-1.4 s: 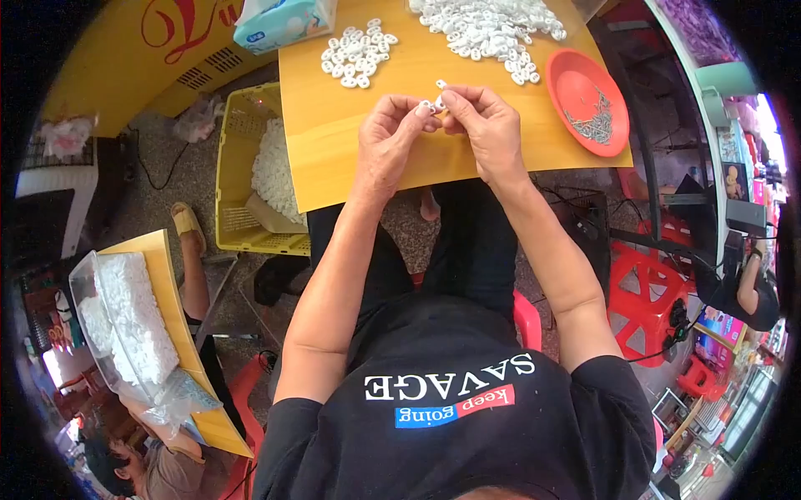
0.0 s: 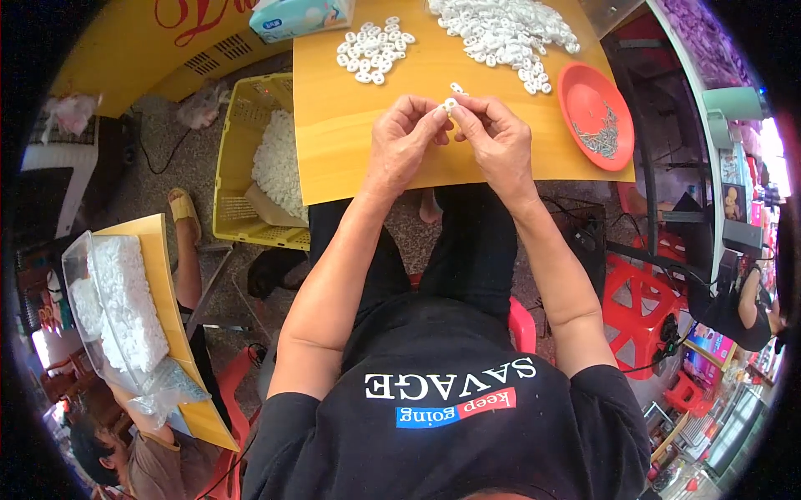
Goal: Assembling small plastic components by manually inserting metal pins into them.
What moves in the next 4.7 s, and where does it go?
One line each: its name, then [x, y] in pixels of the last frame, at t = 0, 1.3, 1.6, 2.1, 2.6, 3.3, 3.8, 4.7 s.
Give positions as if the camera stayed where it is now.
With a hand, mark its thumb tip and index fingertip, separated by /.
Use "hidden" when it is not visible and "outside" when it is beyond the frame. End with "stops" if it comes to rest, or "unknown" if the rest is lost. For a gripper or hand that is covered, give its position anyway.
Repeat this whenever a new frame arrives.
white oval plastic shell: [451, 105] [313, 170] [265, 158] hidden hidden hidden hidden hidden
white oval plastic shell: hidden hidden hidden [495, 83] [475, 79] stops
left hand: [443, 110]/[441, 112] [302, 172]/[315, 158] [261, 162]/[244, 144] [385, 138]/[388, 119] [431, 100]/[437, 91] [441, 110]/[444, 99] [449, 117]/[453, 103] [441, 106]/[443, 96]
right hand: [457, 109]/[453, 101] [348, 165]/[342, 131] [486, 106]/[483, 93] [500, 98]/[499, 87] [466, 98]/[470, 89] [477, 104]/[476, 93] [464, 97]/[456, 94] [454, 108]/[452, 111]

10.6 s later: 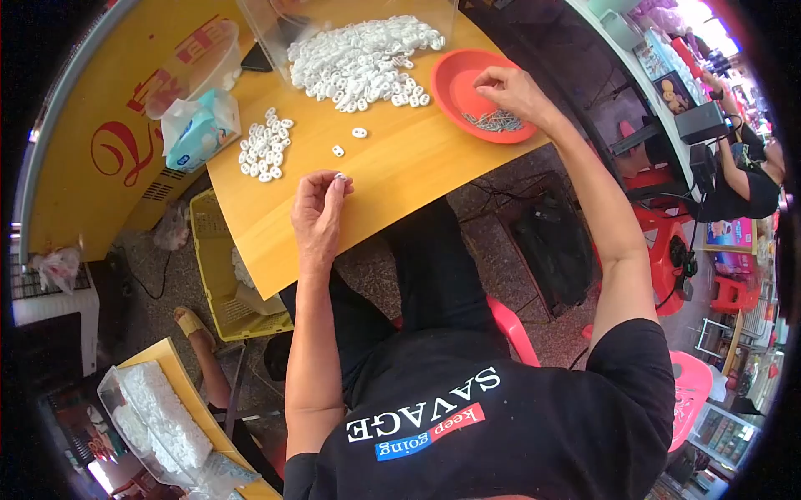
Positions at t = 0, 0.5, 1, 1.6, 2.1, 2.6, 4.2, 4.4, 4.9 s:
small white plastic insert: [340, 176] [339, 177] [338, 176] [326, 167] [328, 170] stops
small metal pin: hidden hidden [468, 75] [332, 164] [331, 167] [331, 170] hidden hidden hidden
left hand: [339, 180]/[338, 175] [338, 180]/[337, 175] [337, 179]/[336, 174] [324, 172]/[325, 170] [326, 172]/[328, 171] [330, 175]/[331, 173] stops
right hand: [482, 86]/[479, 83] [461, 100]/[460, 96] [476, 75]/[468, 78] [335, 157]/[334, 161] [333, 161]/[335, 166] [339, 167]/[345, 164] [476, 85]/[471, 83] [462, 95]/[459, 90] [461, 98]/[468, 95]

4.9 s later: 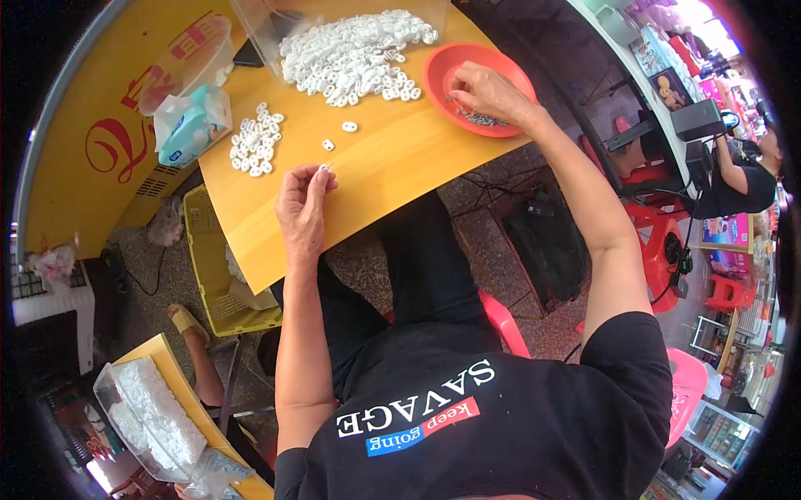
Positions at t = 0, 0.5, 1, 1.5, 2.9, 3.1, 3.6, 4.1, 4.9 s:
white oval plastic shell: [349, 126] [349, 126] [349, 126] [349, 126] [329, 146] [329, 149] [325, 153] [322, 169] [258, 295]
left hand: [322, 171]/[322, 168] [323, 173]/[323, 168] [317, 169]/[318, 165] [305, 169]/[309, 165] [318, 167]/[319, 165] [316, 166]/[319, 166] [318, 164]/[321, 164] [318, 178]/[319, 176] [254, 305]/[268, 279]
right hand: [455, 92]/[461, 89] [468, 83]/[471, 79] [463, 76]/[466, 71] [461, 72]/[463, 65] [334, 148]/[329, 141] [334, 152]/[328, 143] [330, 155]/[326, 146] [329, 173]/[323, 164] [264, 295]/[251, 242]

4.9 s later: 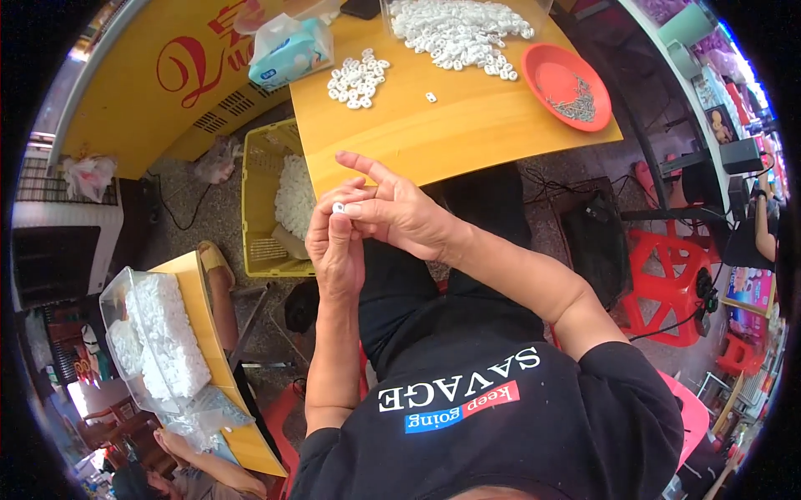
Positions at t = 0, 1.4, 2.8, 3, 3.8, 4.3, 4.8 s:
small metal pin: hidden hidden hidden hidden [549, 67] [440, 102] [440, 101]
left hand: [335, 214]/[355, 196] [414, 116]/[413, 105] unknown
right hand: [352, 204]/[341, 160] [430, 98]/[425, 85] [555, 98]/[558, 94] [562, 91]/[562, 87] [566, 79]/[555, 67] [449, 98]/[442, 99] [449, 97]/[443, 103]

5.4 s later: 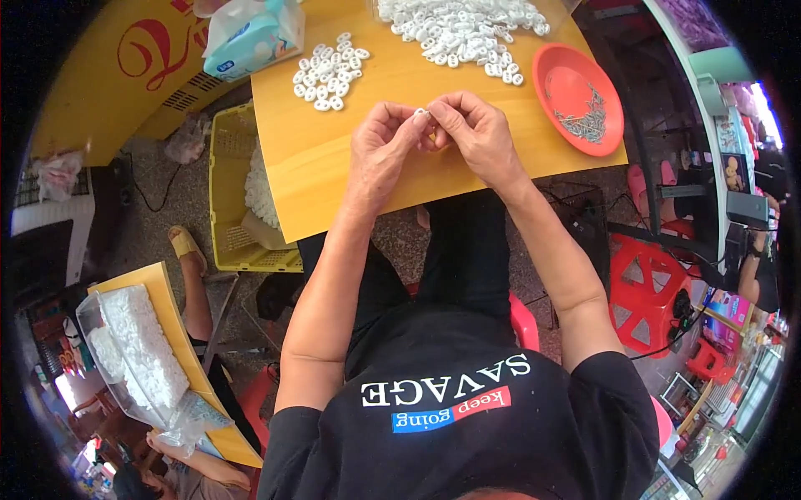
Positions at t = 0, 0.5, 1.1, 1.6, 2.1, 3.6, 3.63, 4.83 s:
white oval plastic shell: hidden hidden hidden hidden hidden [427, 69] [427, 70] [434, 97]
right hand: [436, 105]/[430, 113] [436, 108]/[432, 115] [444, 111]/[450, 111] [444, 118]/[452, 120] [431, 112]/[438, 119] [441, 77]/[436, 72] [442, 79]/[438, 73] [442, 94]/[434, 88]

